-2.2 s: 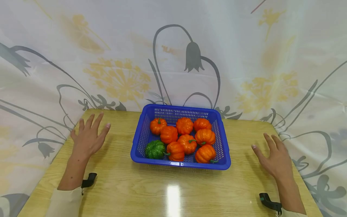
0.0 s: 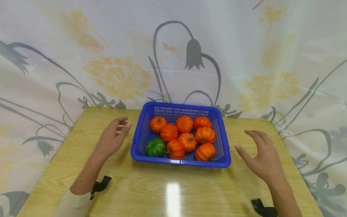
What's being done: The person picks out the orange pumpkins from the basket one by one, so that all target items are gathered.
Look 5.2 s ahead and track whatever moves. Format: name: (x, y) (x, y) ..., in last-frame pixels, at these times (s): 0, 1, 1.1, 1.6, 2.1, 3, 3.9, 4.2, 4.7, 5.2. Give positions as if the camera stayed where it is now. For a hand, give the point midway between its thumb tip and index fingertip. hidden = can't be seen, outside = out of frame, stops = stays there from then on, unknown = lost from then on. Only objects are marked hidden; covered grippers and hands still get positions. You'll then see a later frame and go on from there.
orange toy pumpkin: (205, 153) (205, 153) (205, 153) (205, 153) (203, 152) (202, 150) (211, 137) (217, 132) (226, 128) (234, 124)
left hand: (131, 121) (145, 116) stops
right hand: (241, 139) (218, 139) (215, 139) (206, 144) (202, 148) (202, 149) (212, 134) (217, 129) (226, 123) (234, 121)

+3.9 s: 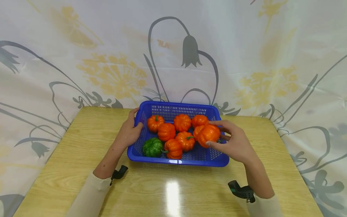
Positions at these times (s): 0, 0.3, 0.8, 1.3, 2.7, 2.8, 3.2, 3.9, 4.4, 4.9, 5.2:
orange toy pumpkin: (209, 136) (215, 131) (224, 127) (232, 122) (231, 125) stops
right hand: (210, 133) (215, 127) (224, 122) (232, 119) (232, 123) (232, 123) (230, 124) (231, 121) (229, 117) (216, 122) (208, 129)

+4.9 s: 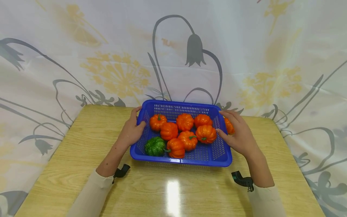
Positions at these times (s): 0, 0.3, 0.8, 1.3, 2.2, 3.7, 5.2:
orange toy pumpkin: (206, 134) (206, 134) (206, 134) (205, 135) (205, 136) (213, 128) (239, 121)
right hand: (219, 122) (211, 129) (206, 136) (206, 134) (206, 135) (213, 128) (239, 121)

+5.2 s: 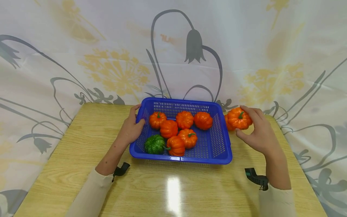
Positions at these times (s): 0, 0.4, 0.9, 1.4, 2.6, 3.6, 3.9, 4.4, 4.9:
orange toy pumpkin: (239, 119) (248, 116) (256, 117) (255, 120) (249, 123) stops
right hand: (239, 119) (249, 114) (258, 115) (258, 118) (252, 122) (246, 112) (234, 114) (213, 121) (194, 131)

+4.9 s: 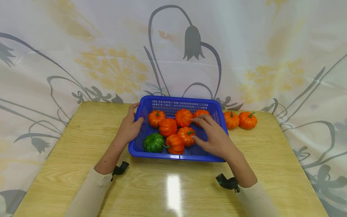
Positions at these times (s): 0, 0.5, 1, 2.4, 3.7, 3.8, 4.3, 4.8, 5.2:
orange toy pumpkin: (187, 136) (187, 136) (189, 139) (212, 124) (246, 112) (248, 113) (258, 113) (266, 114) (268, 117)
right hand: (193, 129) (185, 136) (187, 140) (211, 124) (244, 113) (246, 112) (257, 112) (265, 113) (269, 115)

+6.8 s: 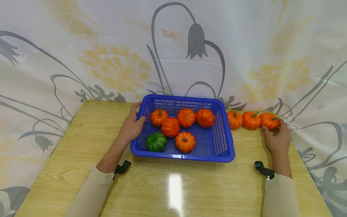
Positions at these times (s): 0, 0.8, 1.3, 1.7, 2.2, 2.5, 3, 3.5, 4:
orange toy pumpkin: (185, 142) (185, 142) (185, 142) (185, 142) (185, 142) (185, 142) (185, 143) (188, 144) (193, 144)
right hand: (273, 122) (273, 109) (255, 106) (231, 110) (198, 122) (185, 133) (184, 142) (188, 144) (191, 143)

